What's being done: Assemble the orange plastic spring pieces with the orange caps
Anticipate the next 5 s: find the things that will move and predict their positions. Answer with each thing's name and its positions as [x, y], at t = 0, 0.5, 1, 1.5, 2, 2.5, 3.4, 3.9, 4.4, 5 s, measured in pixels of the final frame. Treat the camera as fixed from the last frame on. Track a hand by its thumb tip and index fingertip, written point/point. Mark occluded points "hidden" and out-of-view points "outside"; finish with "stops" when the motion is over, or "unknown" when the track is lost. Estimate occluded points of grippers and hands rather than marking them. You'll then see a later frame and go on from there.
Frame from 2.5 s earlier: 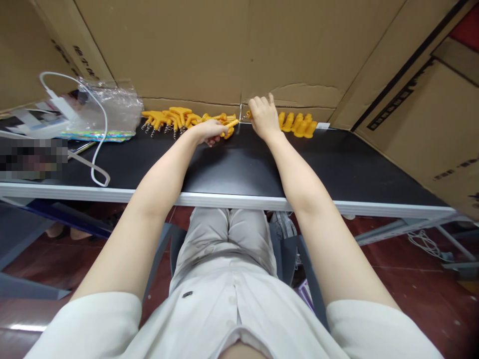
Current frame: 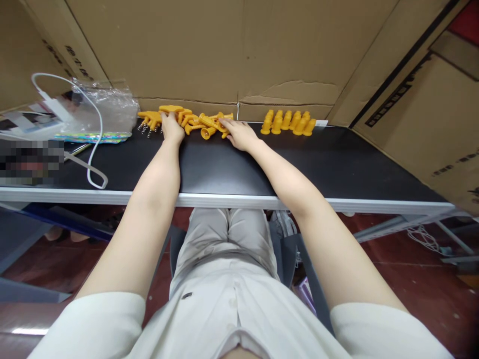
orange T-handle corkscrew: [219, 118] [221, 119] [238, 98] [213, 103] [217, 114] [218, 117] [203, 108] [167, 101] [170, 112] [174, 111]
orange plastic cap: [229, 118] [230, 118] [247, 108] [230, 108] [231, 119] [231, 120] [269, 98] hidden hidden hidden
right hand: [229, 135]/[220, 120] [231, 136]/[224, 124] [252, 112]/[245, 108] [231, 110]/[220, 103] [227, 120]/[225, 113] [232, 121]/[225, 116] [266, 102]/[268, 95] unknown

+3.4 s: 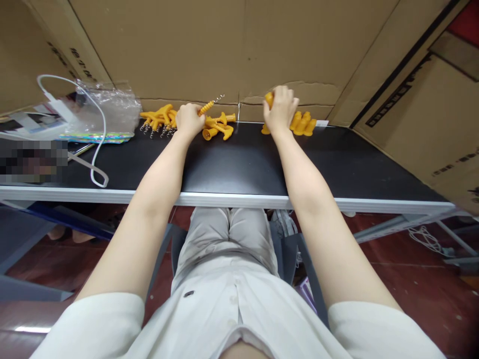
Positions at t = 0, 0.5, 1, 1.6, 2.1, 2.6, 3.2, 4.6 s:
orange T-handle corkscrew: [204, 109] [169, 102] [172, 112] [175, 112] hidden hidden hidden hidden
orange T-handle corkscrew: [227, 132] [227, 132] [227, 132] [224, 131] [221, 124] [230, 111] [219, 113] [167, 107]
orange plastic cap: hidden hidden hidden hidden hidden [252, 91] [236, 122] [268, 124]
left hand: [206, 118]/[203, 112] [196, 116]/[179, 102] [193, 119]/[180, 114] [192, 124]/[189, 119] [199, 129]/[198, 127] [230, 118]/[230, 107] [216, 122]/[222, 109] [194, 114]/[184, 119]

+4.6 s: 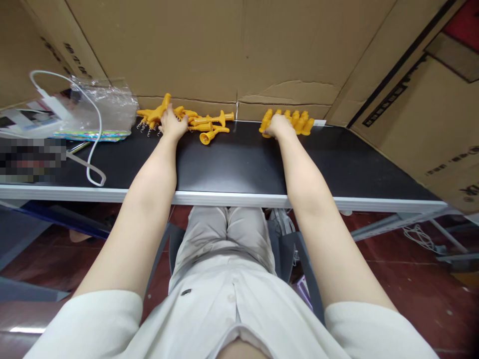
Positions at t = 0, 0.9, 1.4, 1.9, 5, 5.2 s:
orange T-handle corkscrew: [165, 105] [172, 107] [176, 108] [175, 109] hidden hidden
orange T-handle corkscrew: [221, 130] [223, 131] [225, 131] [220, 114] hidden [168, 105]
orange plastic cap: [207, 138] [205, 139] [218, 128] [232, 118] hidden hidden
left hand: [192, 113]/[182, 117] [189, 121]/[181, 115] [194, 121]/[186, 117] [222, 120]/[224, 103] unknown
right hand: [264, 133]/[268, 121] [204, 142]/[200, 136] [234, 137]/[235, 131] [233, 119]/[231, 116] [253, 116]/[259, 116] [254, 123]/[253, 119]

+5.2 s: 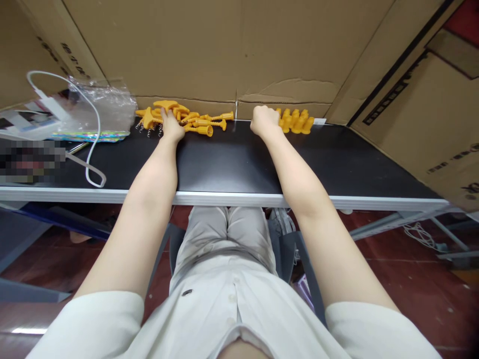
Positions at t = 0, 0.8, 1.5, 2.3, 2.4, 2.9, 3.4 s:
orange T-handle corkscrew: [189, 128] [204, 121] [218, 114] [209, 107] [210, 109] [215, 112] [215, 113]
orange plastic cap: [205, 131] [207, 129] [228, 113] [229, 112] [228, 113] [232, 116] [233, 115]
left hand: [189, 118]/[186, 124] [194, 134]/[203, 131] [220, 118]/[225, 117] [217, 111]/[212, 102] [218, 113]/[214, 104] [220, 117]/[217, 106] [222, 116]/[216, 108]
right hand: [254, 122]/[252, 118] [243, 127]/[241, 124] [230, 118]/[227, 110] [230, 114]/[226, 105] [229, 115]/[225, 112] [234, 119]/[229, 112] [232, 116]/[229, 110]

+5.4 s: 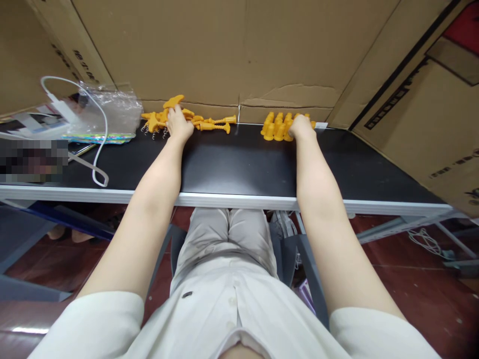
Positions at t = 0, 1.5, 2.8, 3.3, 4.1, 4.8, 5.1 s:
orange T-handle corkscrew: [226, 128] [226, 128] [227, 134] [224, 111] [221, 111] [226, 109] [225, 109]
orange plastic cap: [204, 126] [208, 126] [236, 134] [239, 111] [237, 110] [244, 117] [244, 118]
left hand: [193, 122]/[185, 109] [206, 131]/[209, 120] unknown
right hand: [292, 131]/[288, 124] [255, 130]/[250, 129] [240, 137]/[233, 134] [244, 114]/[237, 111] [242, 110]/[235, 111] [242, 122]/[237, 117] [240, 121]/[238, 119]

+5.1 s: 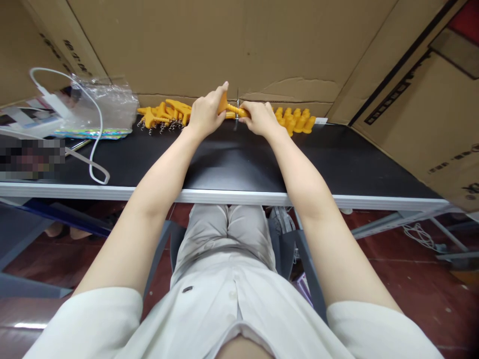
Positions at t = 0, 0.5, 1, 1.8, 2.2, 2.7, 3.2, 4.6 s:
orange T-handle corkscrew: [224, 104] [228, 118] [235, 132] [214, 108] [184, 91] [179, 95] [169, 112] hidden
orange plastic cap: [243, 113] [242, 115] [245, 109] [317, 103] [299, 130] hidden hidden hidden
left hand: [223, 114]/[228, 85] [230, 125]/[224, 123] [239, 136]/[236, 141] [214, 96]/[218, 107] [173, 80]/[189, 85] [187, 94]/[190, 95] [218, 126]/[212, 117] [199, 127]/[200, 115]
right hand: [239, 116]/[237, 114] [244, 106]/[236, 112] [254, 103]/[241, 104] [312, 105]/[316, 102] [300, 119]/[303, 122] [312, 111]/[311, 109] [302, 106]/[295, 103] [225, 124]/[224, 109]

